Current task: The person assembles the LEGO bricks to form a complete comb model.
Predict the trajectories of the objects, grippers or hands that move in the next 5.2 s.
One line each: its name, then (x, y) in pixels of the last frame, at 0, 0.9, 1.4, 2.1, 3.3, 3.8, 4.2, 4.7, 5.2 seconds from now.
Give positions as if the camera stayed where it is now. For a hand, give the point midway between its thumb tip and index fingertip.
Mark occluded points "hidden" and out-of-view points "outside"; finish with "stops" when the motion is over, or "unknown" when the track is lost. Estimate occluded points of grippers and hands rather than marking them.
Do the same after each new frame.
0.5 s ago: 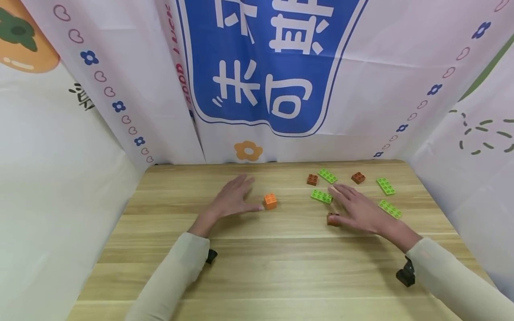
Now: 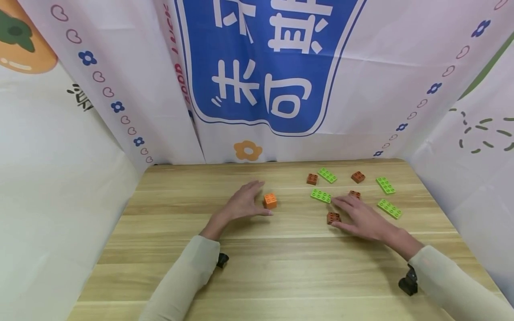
brown square LEGO brick: (333, 218) (333, 217) (329, 217) (316, 212) (289, 200) (282, 197) (277, 197) (273, 197) (273, 197)
right hand: (324, 211) (323, 217) (320, 217) (308, 212) (282, 200) (275, 198) (270, 197) (265, 197) (265, 196)

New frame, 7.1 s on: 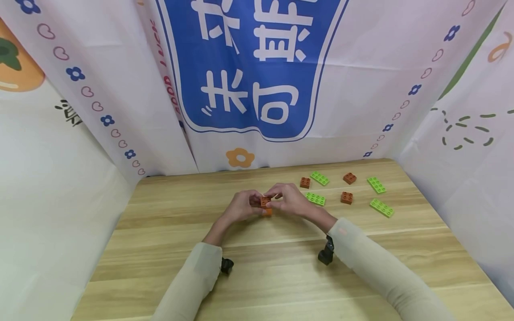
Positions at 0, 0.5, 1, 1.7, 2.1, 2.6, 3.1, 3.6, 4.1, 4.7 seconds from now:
lime green LEGO plate: (316, 199) (316, 199) (316, 199) (316, 199) (313, 197) (312, 198) (312, 199) (309, 197) (303, 196) (294, 195)
right hand: (258, 201) (268, 197) (283, 197) (299, 196) (302, 197) (303, 198) (303, 198) (298, 197) (292, 197) (284, 196)

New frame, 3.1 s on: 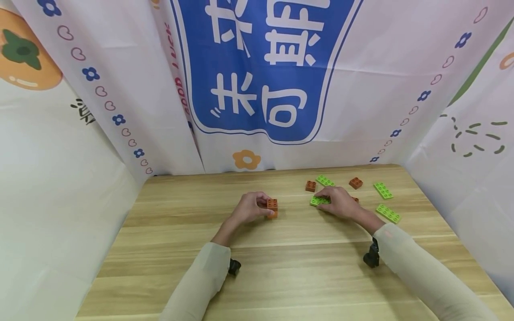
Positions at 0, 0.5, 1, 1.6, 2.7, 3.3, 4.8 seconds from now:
lime green LEGO plate: (319, 202) (316, 200) (310, 198) (302, 197) (284, 198) (278, 200) (279, 200)
right hand: (308, 201) (304, 200) (298, 200) (290, 198) (272, 200) (267, 203) (266, 202)

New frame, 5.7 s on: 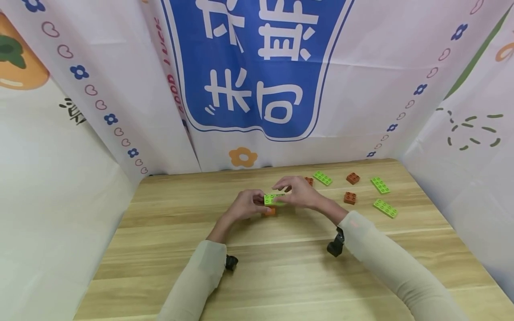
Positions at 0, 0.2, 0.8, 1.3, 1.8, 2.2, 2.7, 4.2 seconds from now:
brown square LEGO brick: (309, 181) (309, 181) (309, 181) (308, 181) (308, 182) (308, 183) (308, 185) (290, 184)
right hand: (266, 195) (272, 189) (289, 182) (298, 180) (300, 181) (300, 182) (299, 183) (280, 184)

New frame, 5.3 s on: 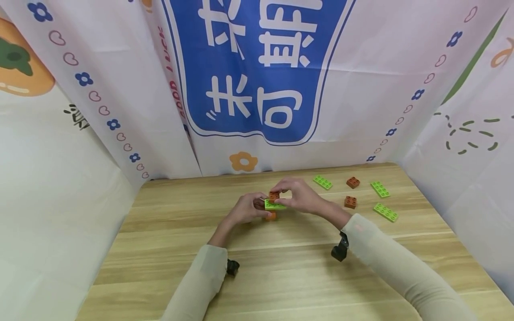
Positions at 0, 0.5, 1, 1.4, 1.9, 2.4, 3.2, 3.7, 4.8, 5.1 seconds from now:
right hand: (265, 198) (263, 200) (261, 201) (261, 201) (261, 201) (261, 201) (271, 192) (285, 186) (307, 181) (310, 181)

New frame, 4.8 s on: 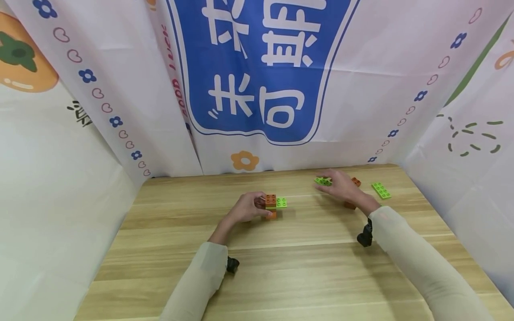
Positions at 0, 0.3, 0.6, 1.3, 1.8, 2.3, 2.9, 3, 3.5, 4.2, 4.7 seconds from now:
lime green LEGO plate: (324, 181) (324, 181) (323, 182) (320, 185) (318, 187) (317, 190) (314, 188) (313, 187) (306, 186) (292, 189) (282, 193)
right hand: (308, 181) (311, 181) (312, 182) (311, 185) (309, 187) (309, 189) (305, 188) (305, 188) (298, 186) (284, 191) (275, 195)

